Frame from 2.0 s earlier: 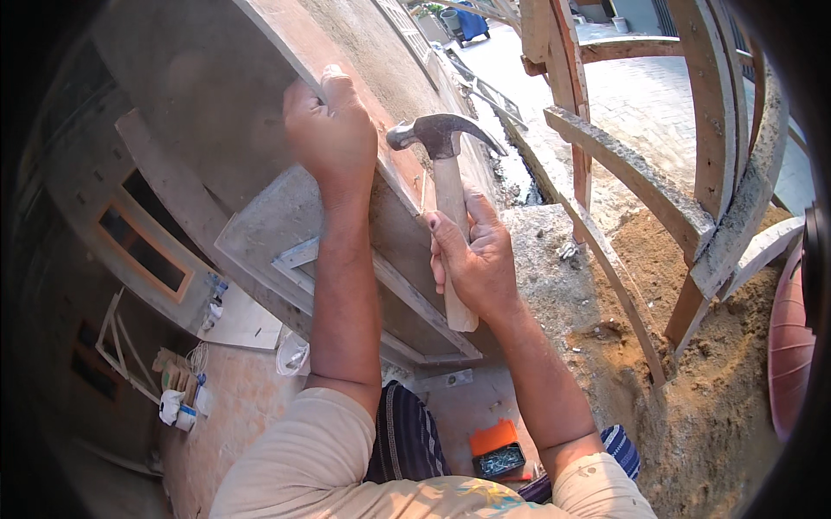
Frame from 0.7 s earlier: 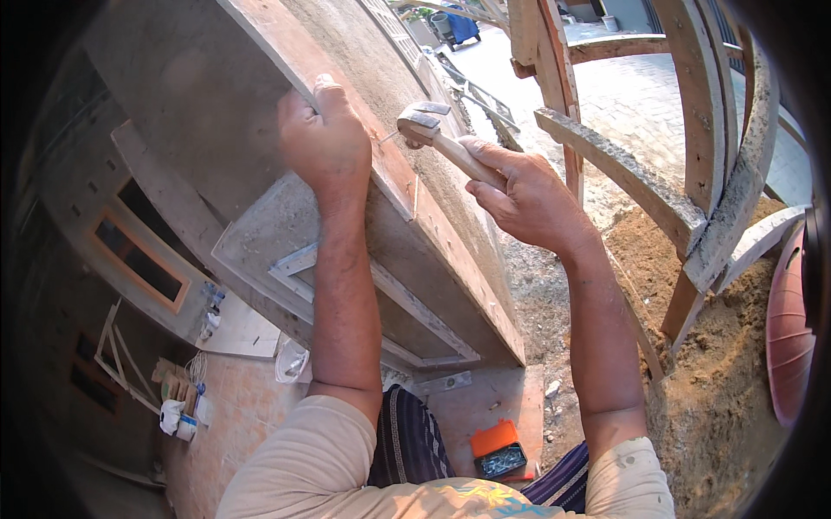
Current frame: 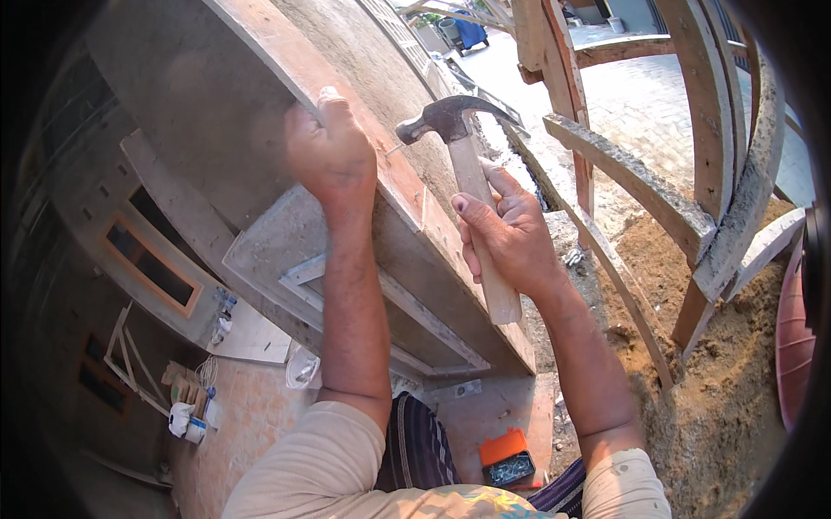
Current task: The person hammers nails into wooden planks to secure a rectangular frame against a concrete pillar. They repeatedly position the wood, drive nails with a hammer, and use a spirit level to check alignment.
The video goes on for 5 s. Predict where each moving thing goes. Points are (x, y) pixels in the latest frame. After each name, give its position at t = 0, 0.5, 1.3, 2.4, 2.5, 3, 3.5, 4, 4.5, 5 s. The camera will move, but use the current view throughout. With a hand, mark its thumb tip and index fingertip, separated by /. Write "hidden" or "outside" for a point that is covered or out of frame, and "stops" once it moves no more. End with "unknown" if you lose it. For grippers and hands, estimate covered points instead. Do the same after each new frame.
claw hammer with wooden handle: (474, 195) (474, 209) (502, 195) (478, 201) (493, 195) (477, 260) (543, 398) (530, 424) (512, 436) (492, 434)
left hand: (328, 93)/(331, 105) (329, 92)/(332, 104) (335, 100)/(335, 101) (340, 93)/(341, 97) (342, 92)/(343, 95) (351, 98)/(337, 85) (359, 94)/(333, 84) (365, 128)/(289, 119) (375, 419)/(370, 407) (387, 453)/(377, 449)
right hand: (473, 189)/(469, 169) (472, 212)/(468, 190) (489, 193)/(486, 182) (457, 204)/(459, 189) (456, 203)/(457, 188) (516, 249)/(520, 230) (579, 375)/(587, 377) (578, 408)/(586, 398) (592, 403)/(598, 401) (597, 400)/(605, 402)

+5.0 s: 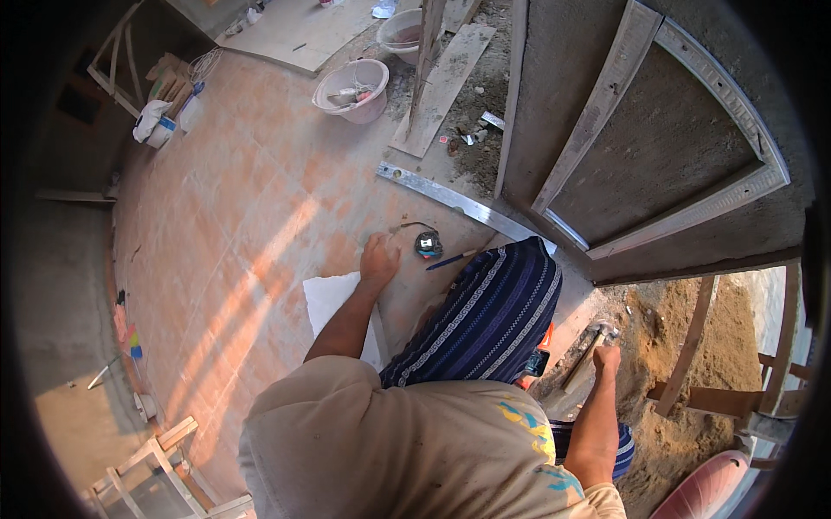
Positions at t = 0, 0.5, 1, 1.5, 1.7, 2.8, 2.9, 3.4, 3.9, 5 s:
claw hammer with wooden handle: (588, 354) (586, 349) (579, 348) (581, 352) (578, 352) (566, 319) (566, 319) (581, 348) (588, 360) (589, 356)
pincers with black and yellow handles: hidden (343, 333) (342, 340) (344, 309) (349, 243) (356, 209) stops
white rectangular block: (340, 318) (340, 318) (340, 318) (340, 318) (340, 318) (333, 302) (329, 300) hidden hidden hidden
left hand: (397, 248)/(388, 235) (363, 289)/(347, 273) (344, 322)/(323, 316) (354, 306)/(339, 304) (360, 248)/(350, 239) (367, 315)/(357, 283) (366, 315)/(355, 283) (395, 277)/(386, 248) (407, 253)/(395, 227) (523, 307)/(526, 268)
right hand: (602, 348)/(603, 354) (604, 336)/(609, 339) (617, 335)/(617, 338) (617, 335)/(618, 337) (616, 339)/(616, 343) (629, 355)/(629, 362) (619, 350)/(619, 357) (595, 325)/(598, 333) (592, 350)/(596, 358) (622, 431)/(629, 433)

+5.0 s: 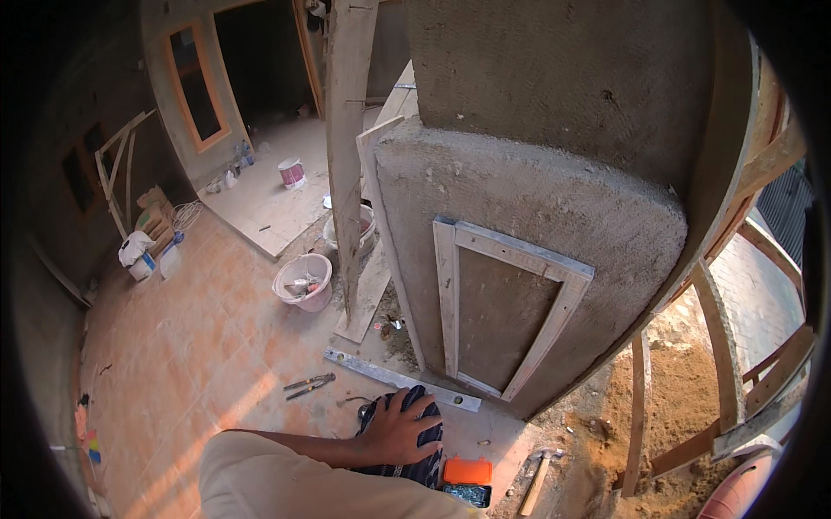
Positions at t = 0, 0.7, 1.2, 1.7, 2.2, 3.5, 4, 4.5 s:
left hand: (438, 447)/(437, 418) (442, 445)/(439, 419) (438, 452)/(438, 425) (437, 455)/(439, 428) (447, 455)/(447, 429) (442, 456)/(441, 427) (385, 446)/(392, 423) (374, 478)/(378, 463)
right hand: outside (578, 518)/(593, 514) outside/(597, 518) outside (547, 506)/(558, 502) (558, 495)/(568, 498) outside outside

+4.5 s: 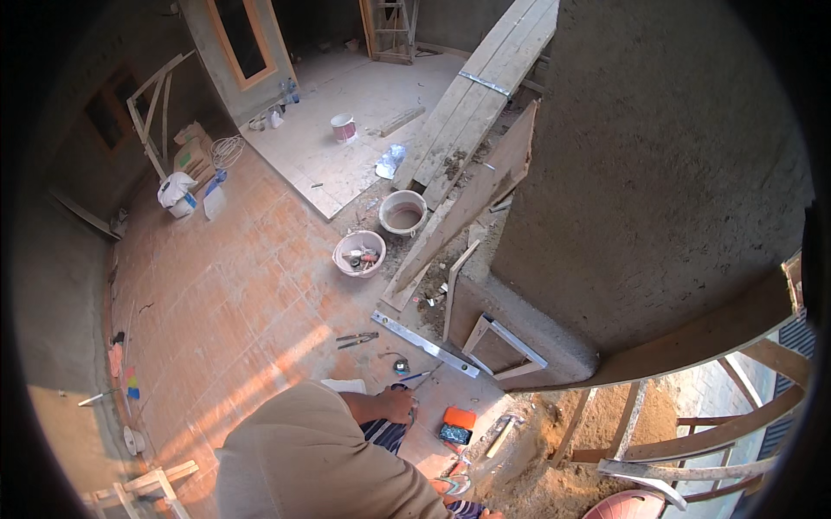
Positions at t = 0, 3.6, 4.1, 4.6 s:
long wooden plank with nails: (470, 201) (374, 22) (422, 6) (535, 47)
left hand: (408, 420)/(410, 410) (355, 1)/(376, 3) outside (527, 16)/(542, 25)

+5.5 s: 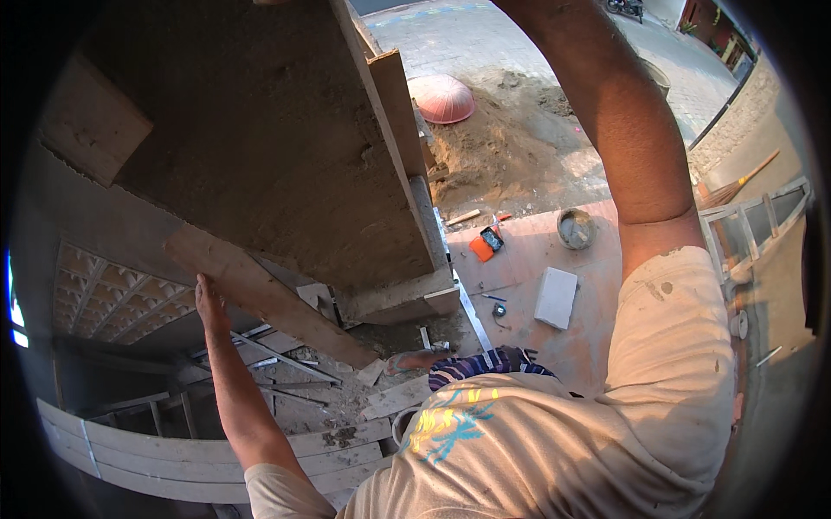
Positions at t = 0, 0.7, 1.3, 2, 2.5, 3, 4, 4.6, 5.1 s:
left hand: (198, 275)/(209, 272) (375, 411)/(374, 417) (431, 454)/(432, 457) (435, 452)/(432, 454) (446, 444)/(446, 445) (462, 451)/(463, 452) (419, 408)/(422, 411) (331, 365)/(327, 372) (324, 364)/(324, 371)

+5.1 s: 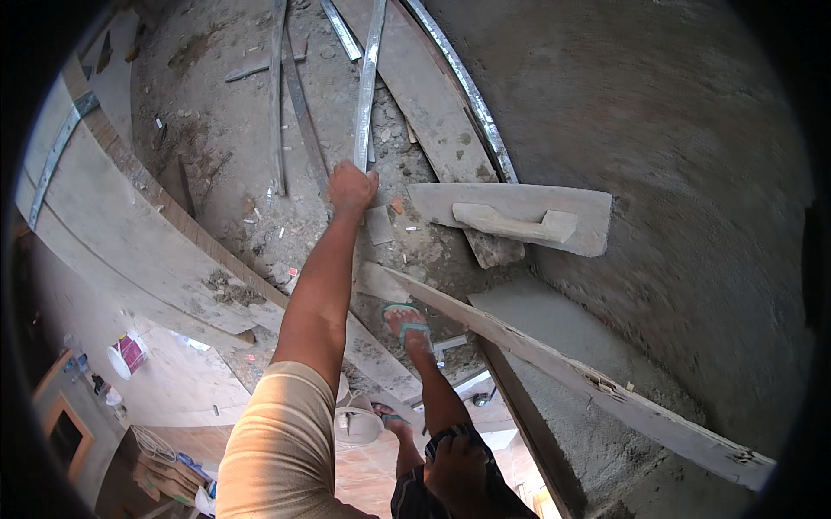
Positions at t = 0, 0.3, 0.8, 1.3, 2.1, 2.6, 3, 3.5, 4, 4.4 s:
long silver metal channel strip: (369, 78) (341, 98) (113, 461) outside outside outside outside (588, 487) (590, 478) (596, 481)
left hand: (366, 174)/(348, 171) (378, 205)/(369, 216) (381, 496)/(382, 470) outside outside outside outside outside outside outside
right hand: (428, 462)/(454, 443) (423, 454)/(447, 440) (435, 492)/(444, 468) outside outside outside/(604, 515) (621, 484)/(621, 478) (640, 445)/(639, 431) (641, 437)/(643, 418) (643, 437)/(642, 425)

